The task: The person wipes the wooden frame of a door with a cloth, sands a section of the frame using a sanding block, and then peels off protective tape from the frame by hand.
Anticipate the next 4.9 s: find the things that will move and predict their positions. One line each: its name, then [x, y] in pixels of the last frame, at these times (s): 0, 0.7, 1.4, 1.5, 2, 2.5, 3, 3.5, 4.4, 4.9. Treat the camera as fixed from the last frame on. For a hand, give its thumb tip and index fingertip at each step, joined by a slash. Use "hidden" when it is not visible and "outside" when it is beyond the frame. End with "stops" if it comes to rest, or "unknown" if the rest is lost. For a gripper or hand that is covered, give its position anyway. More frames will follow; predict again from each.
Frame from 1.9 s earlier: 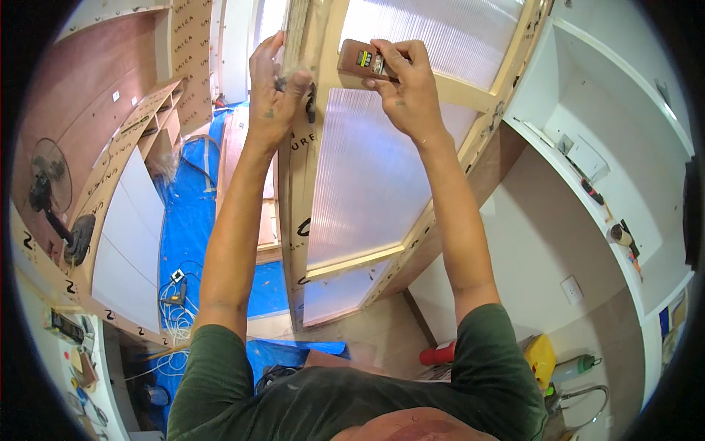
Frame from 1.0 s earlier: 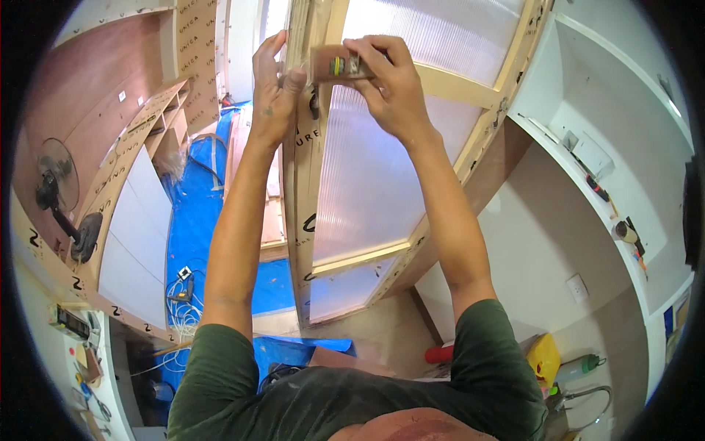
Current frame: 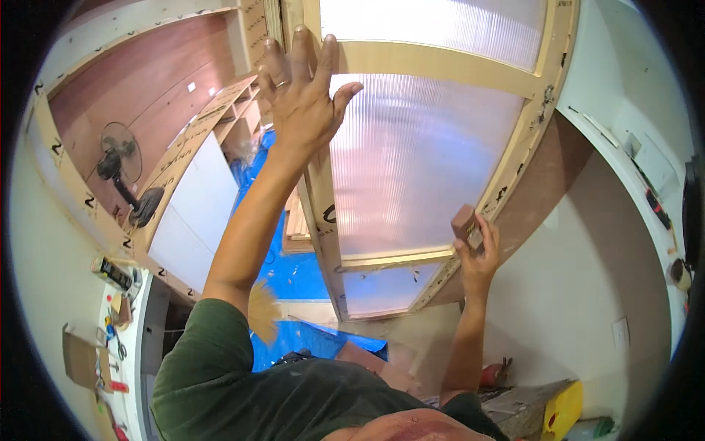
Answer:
small wooden hand plane: [467, 225] [440, 292] [441, 286] [441, 288] [440, 298] [450, 309] [463, 292] [501, 112] [444, 47] [443, 48]
left hand: [358, 89]/[334, 42] [342, 86]/[322, 49] [336, 82]/[324, 47] [337, 82]/[324, 48] [337, 83]/[321, 44] [407, 88]/[385, 45] [424, 88]/[412, 48] [332, 81]/[317, 47] [327, 79]/[293, 39] [327, 79]/[293, 39]
right hand: [455, 242]/[476, 218] [431, 301]/[445, 284] [432, 297]/[446, 278] [432, 298]/[445, 280] [432, 309]/[445, 292] [441, 315]/[455, 299] [454, 296]/[469, 277] [492, 133]/[509, 99] [449, 69]/[448, 32] [448, 69]/[444, 30]

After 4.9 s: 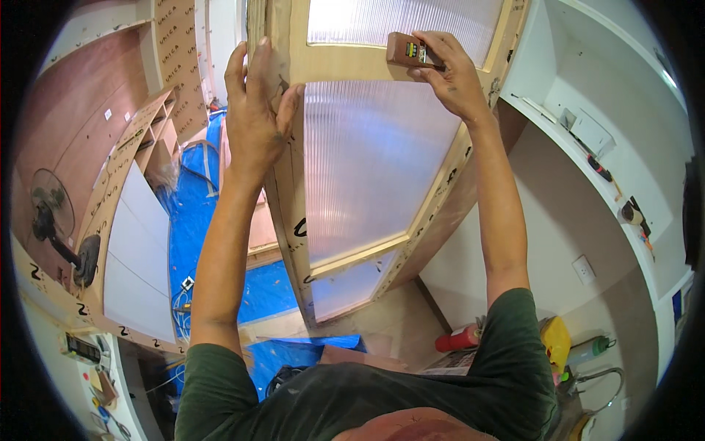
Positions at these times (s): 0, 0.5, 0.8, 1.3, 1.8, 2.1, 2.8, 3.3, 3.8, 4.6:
small wooden hand plane: [412, 52] [411, 51] [422, 54] [418, 53] [411, 52] [404, 51] [384, 49] [356, 48] [331, 207] [279, 315]
left hand: [300, 86]/[267, 42] [294, 85]/[267, 41] [399, 72]/[410, 29] [395, 65]/[404, 31] [384, 64]/[396, 32] [376, 62]/[379, 35] [354, 61]/[349, 40] [324, 58]/[320, 39] [287, 219]/[302, 183] [279, 331]/[271, 314]
right hand: [415, 71]/[415, 35] [413, 70]/[412, 34] [417, 72]/[416, 32] [433, 68]/[433, 36] [422, 69]/[425, 37] [415, 70]/[419, 34] [397, 67]/[403, 29] [376, 65]/[378, 28] [367, 188]/[367, 151] [377, 85]/[397, 49]

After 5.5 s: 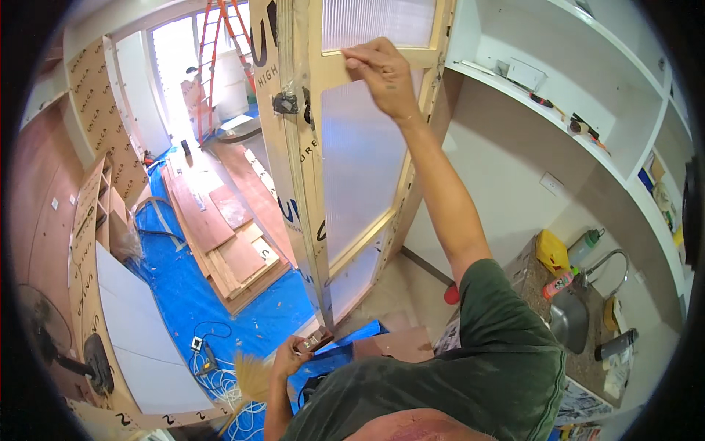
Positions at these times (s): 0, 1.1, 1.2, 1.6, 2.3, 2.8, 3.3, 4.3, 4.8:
small wooden hand plane: [314, 342] [311, 350] [311, 349] [316, 352] [300, 334] [319, 339] [339, 325] [351, 327] [354, 332]
left hand: [313, 356]/[303, 344] [309, 365]/[301, 352] [310, 364]/[301, 352] [315, 367]/[306, 355] [300, 351]/[291, 336] [321, 354]/[309, 342] [341, 340]/[328, 329] [356, 342]/[341, 333] [358, 347]/[344, 338]
right hand: [349, 62]/[344, 54] [313, 92]/[328, 57] [313, 93]/[328, 58] [312, 93]/[327, 55] [319, 97]/[336, 56] unknown

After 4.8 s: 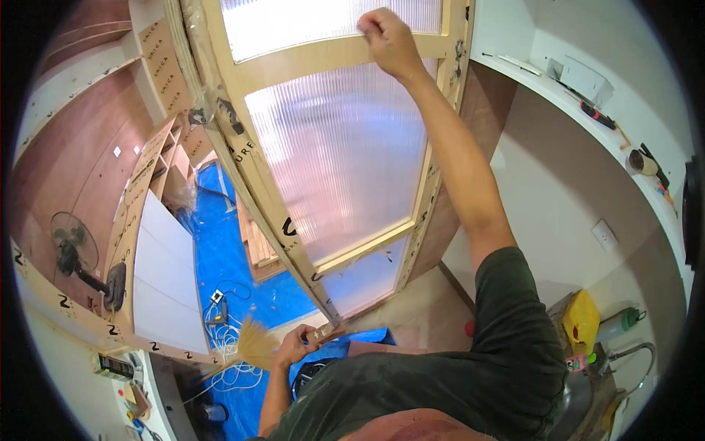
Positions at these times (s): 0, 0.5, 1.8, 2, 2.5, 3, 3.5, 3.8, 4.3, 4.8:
small wooden hand plane: [324, 333] [323, 337] [326, 338] [325, 338] [324, 340] [320, 343] [318, 347] [319, 344] [316, 336] [307, 336]
left hand: [320, 348]/[314, 335] [320, 353]/[314, 339] [322, 354]/[315, 339] [322, 353]/[316, 339] [321, 357]/[314, 343] [320, 358]/[312, 343] [315, 362]/[309, 347] [316, 359]/[308, 344] [312, 353]/[305, 337] [299, 347]/[297, 334]
right hand: [361, 24]/[363, 26] [361, 23]/[365, 21] [365, 23]/[366, 24] [367, 30]/[369, 28] [378, 64]/[407, 32] [344, 83]/[385, 50] [384, 76]/[418, 49] [382, 71]/[421, 55] [391, 73]/[421, 57] [375, 175]/[380, 157]

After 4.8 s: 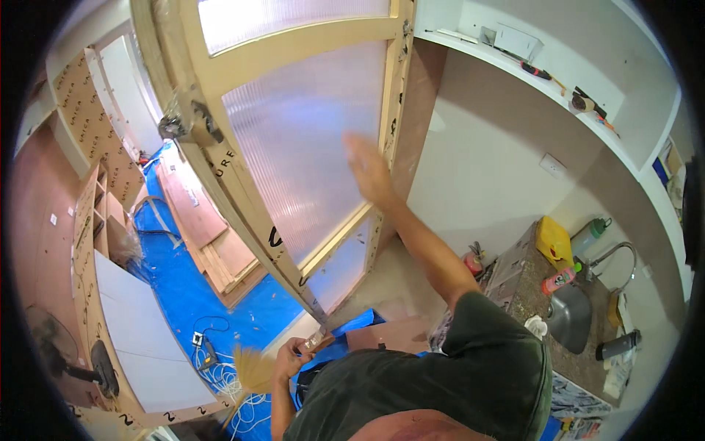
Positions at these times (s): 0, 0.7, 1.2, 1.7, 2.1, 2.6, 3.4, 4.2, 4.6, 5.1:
small wooden hand plane: [315, 343] [340, 339] [344, 345] [309, 345] [327, 343] [334, 338] [347, 343] [354, 335] [353, 338] [346, 342]
left hand: [313, 357]/[305, 345] [329, 347]/[332, 333] [333, 353]/[339, 337] [304, 354]/[302, 345] [321, 352]/[318, 344] [329, 347]/[325, 340] [347, 354]/[340, 346] [355, 348]/[345, 339] [353, 351]/[343, 344] [347, 353]/[339, 346]
right hand: [345, 161]/[344, 143] [366, 352]/[369, 335] [367, 338]/[366, 307] [402, 37]/[391, 7] [399, 32]/[394, 11] [395, 34]/[391, 13] [386, 38]/[384, 16] [384, 43]/[385, 18] [374, 41]/[380, 16] [376, 43]/[383, 16]

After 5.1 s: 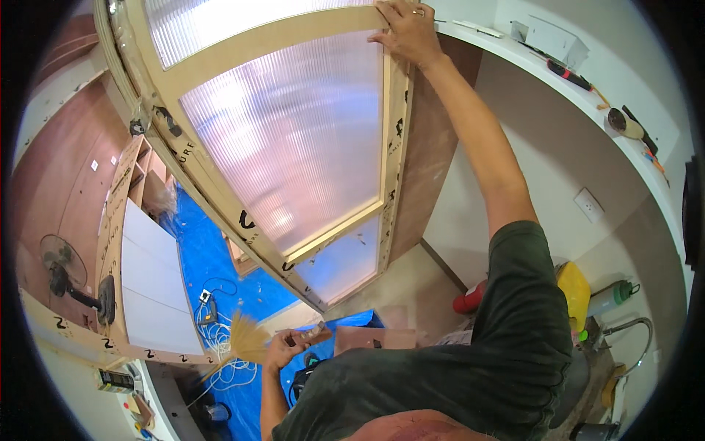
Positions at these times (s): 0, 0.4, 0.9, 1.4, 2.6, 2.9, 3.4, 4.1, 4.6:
small wooden hand plane: [311, 335] [310, 336] [310, 341] [311, 334] [290, 352] [301, 343] [320, 350] [375, 413] outside
left hand: [307, 346]/[303, 337] [307, 346]/[302, 336] [306, 350]/[301, 341] [305, 346]/[301, 335] [287, 363]/[282, 356] [295, 352]/[295, 351] [313, 356]/[310, 351] [361, 419]/[381, 404] [484, 427]/[506, 406]
right hand: [373, 33]/[379, 3] [377, 32]/[378, 5] [403, 31]/[408, 11] [382, 98]/[393, 73] [387, 196]/[411, 187] [370, 316]/[371, 311] [383, 367]/[384, 368] [367, 426]/[382, 406] [535, 438]/[540, 440]

